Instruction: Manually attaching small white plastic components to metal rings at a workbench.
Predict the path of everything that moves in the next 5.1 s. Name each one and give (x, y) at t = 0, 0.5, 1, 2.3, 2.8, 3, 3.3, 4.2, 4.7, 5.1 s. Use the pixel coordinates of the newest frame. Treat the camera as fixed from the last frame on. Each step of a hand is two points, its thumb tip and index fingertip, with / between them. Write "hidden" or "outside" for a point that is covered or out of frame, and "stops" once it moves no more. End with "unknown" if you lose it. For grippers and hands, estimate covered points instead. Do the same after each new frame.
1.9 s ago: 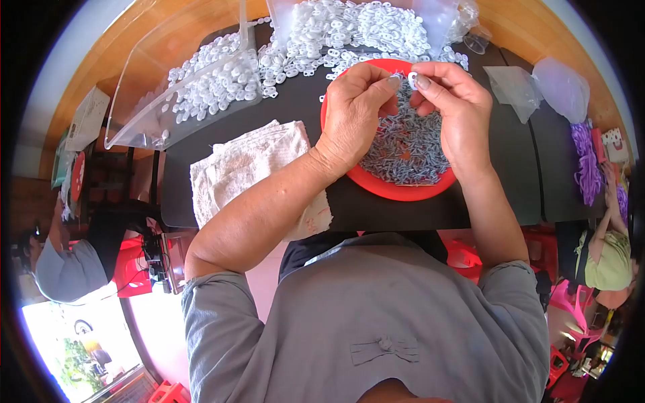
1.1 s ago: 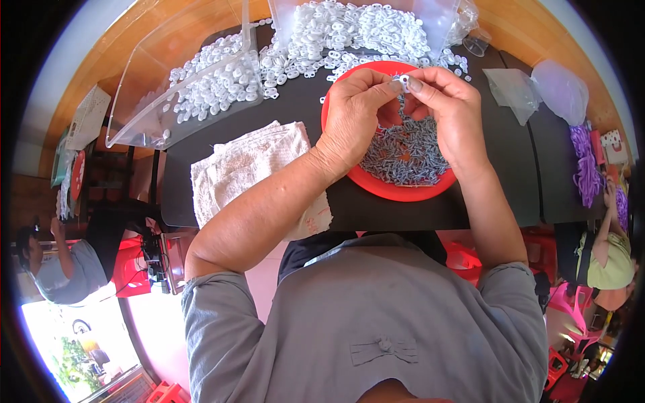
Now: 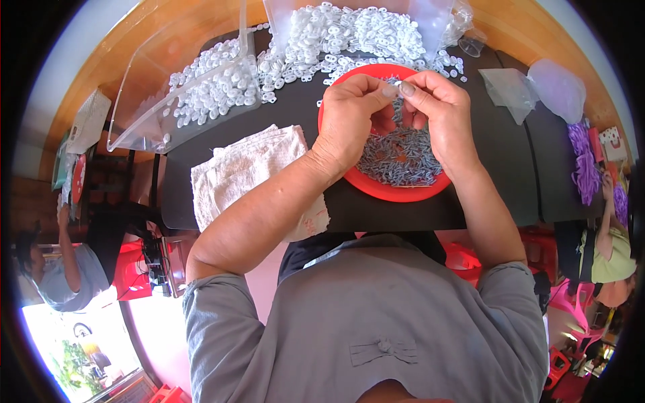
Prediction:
white oval plastic shell: (399, 88) (471, 99) (469, 110) (427, 117) (427, 128) (427, 130) (423, 131) (391, 35) (328, 43) hidden
left hand: (390, 87)/(393, 98) (390, 84)/(390, 94) (394, 94)/(393, 101) (420, 134)/(420, 114) (422, 139)/(424, 119) (422, 143)/(425, 122) (422, 145)/(423, 128) (403, 92)/(384, 69) (319, 69)/(317, 67) (326, 105)/(326, 93)
right hand: (405, 85)/(400, 91) (471, 95)/(477, 98) (472, 110)/(476, 110) (434, 116)/(436, 128) (436, 125)/(434, 139) (435, 125)/(430, 138) (436, 125)/(427, 138) (397, 29)/(394, 39) (333, 49)/(331, 48) (386, 133)/(383, 117)

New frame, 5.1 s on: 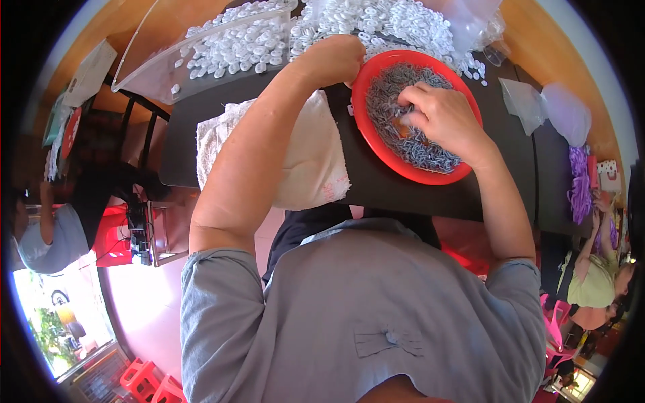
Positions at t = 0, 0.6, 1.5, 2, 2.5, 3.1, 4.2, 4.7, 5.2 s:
small white plastic insert: hidden hidden (429, 79) (427, 86) (434, 78) (426, 76) (421, 71) (423, 75) (416, 79)
small grey pin: hidden (426, 92) (436, 81) (431, 88) (439, 77) (428, 80) (424, 72) (425, 75) (418, 79)
left hand: (352, 80)/(354, 69) (370, 46)/(364, 50) (428, 81)/(425, 84) (428, 86)/(424, 88) (432, 82)/(427, 84) (424, 81)/(419, 85) (419, 73)/(415, 78) (421, 78)/(418, 84) (412, 79)/(410, 86)
right hand: (410, 117)/(409, 101) (434, 93)/(429, 88) (445, 83)/(435, 68) (440, 87)/(434, 78) (447, 82)/(442, 67) (442, 84)/(436, 72) (436, 75)/(435, 71) (431, 75)/(430, 76) (422, 78)/(421, 80)

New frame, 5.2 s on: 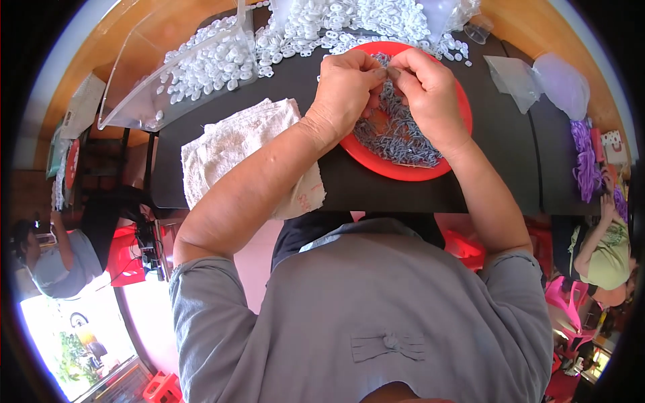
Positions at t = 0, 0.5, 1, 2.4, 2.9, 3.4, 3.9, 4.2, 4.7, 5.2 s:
small white plastic insert: (386, 70) (392, 65) (391, 68) (399, 70) (390, 62) hidden hidden hidden (383, 48) (383, 50)
white oval plastic shell: hidden hidden hidden outside (354, 5) (352, 30) (347, 76) (380, 51) (401, 47) (405, 45)
left hand: (382, 71)/(381, 78) (388, 65)/(388, 71) (388, 70)/(387, 76) (396, 76)/(393, 81) (389, 70)/(388, 74) (336, 31)/(349, 32) (339, 31)/(353, 31) (351, 34)/(361, 38) (381, 50)/(381, 55) (382, 51)/(382, 58)
right hand: (392, 68)/(391, 71) (399, 63)/(399, 65) (396, 66)/(394, 74) (353, 7)/(355, 2) (356, 10)/(360, 6) (350, 65)/(347, 59) (349, 75)/(348, 71) (380, 56)/(377, 59) (407, 45)/(401, 51) (411, 44)/(406, 47)

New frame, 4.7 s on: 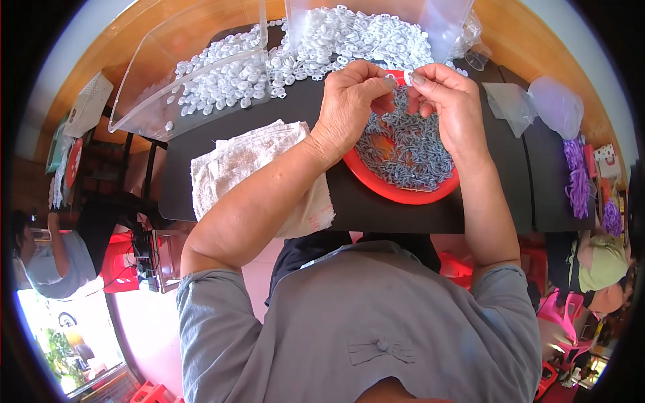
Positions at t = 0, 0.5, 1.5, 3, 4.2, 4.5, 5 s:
white oval plastic shell: (409, 78) (413, 75) (404, 84) (403, 76) (398, 82) (394, 84) (459, 88)
right hand: (415, 76)/(409, 81) (419, 75)/(414, 77) (408, 84)/(406, 85) (413, 79)/(405, 68) (404, 82)/(398, 80) (399, 83)/(395, 86) (464, 87)/(465, 87)

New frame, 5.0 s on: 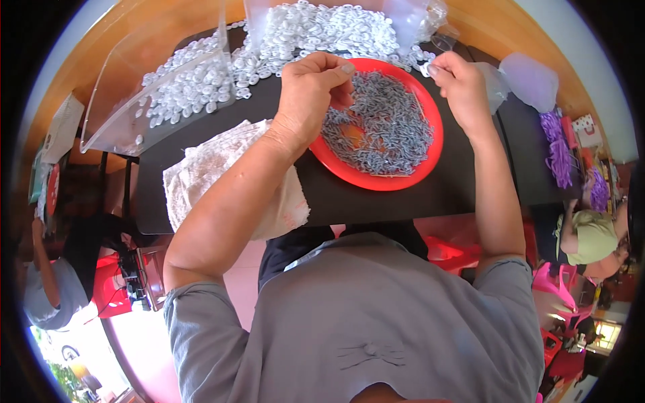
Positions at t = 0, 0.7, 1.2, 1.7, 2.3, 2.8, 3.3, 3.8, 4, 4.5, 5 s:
white oval plastic shell: (426, 70) (443, 101) (444, 100) (404, 113) (399, 122) hidden hidden hidden hidden hidden hidden
left hand: (348, 64)/(352, 72) (355, 75)/(355, 82) (359, 76)/(360, 81) (402, 134)/(403, 103) (401, 136)/(394, 119) (323, 52)/(313, 51) (297, 100)/(297, 83) (302, 95)/(300, 86) (300, 101)/(298, 90) (297, 99)/(297, 94) (330, 71)/(329, 69)
right hand: (432, 68)/(432, 69) (446, 101)/(450, 101) (446, 98)/(453, 104) (412, 108)/(414, 123) (410, 116)/(401, 126) outside (377, 58)/(377, 50) (398, 80)/(398, 72) (380, 108)/(377, 98) (359, 115)/(356, 110) (378, 99)/(377, 93)

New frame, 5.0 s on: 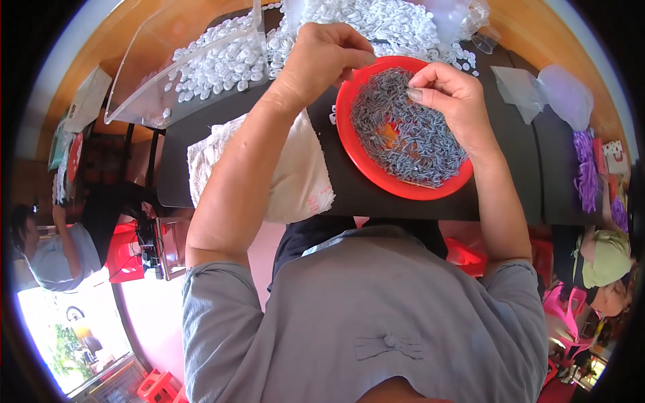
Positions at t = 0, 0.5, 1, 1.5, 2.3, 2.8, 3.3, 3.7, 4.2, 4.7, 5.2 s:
small white plastic insert: hidden (406, 76) (415, 75) (407, 70) (413, 79) (414, 80) (414, 83) (404, 85) (411, 83) (410, 76) (395, 66)
small grey pin: (408, 89) (420, 83) (421, 76) (420, 75) (419, 81) (419, 83) (418, 84) hidden hidden hidden hidden
white oval plastic shell: hidden hidden hidden hidden hidden hidden hidden hidden (347, 32) (371, 26) (429, 67)
left hand: (368, 60)/(366, 58) (405, 87)/(407, 69) (413, 84)/(407, 82) (404, 70)/(403, 77) (413, 81)/(408, 85) (412, 82)/(409, 87) (414, 87)/(412, 90) (404, 88)/(402, 93) (411, 90)/(406, 90) (407, 79)/(403, 84) (391, 65)/(392, 72)
right hand: (415, 94)/(415, 88) (424, 82)/(418, 75) (426, 75)/(419, 75) (429, 76)/(419, 66) (430, 84)/(422, 73) (431, 86)/(425, 74) (428, 90)/(423, 77) (418, 94)/(414, 79) (357, 33)/(352, 30) (370, 30)/(367, 27) (440, 63)/(426, 60)

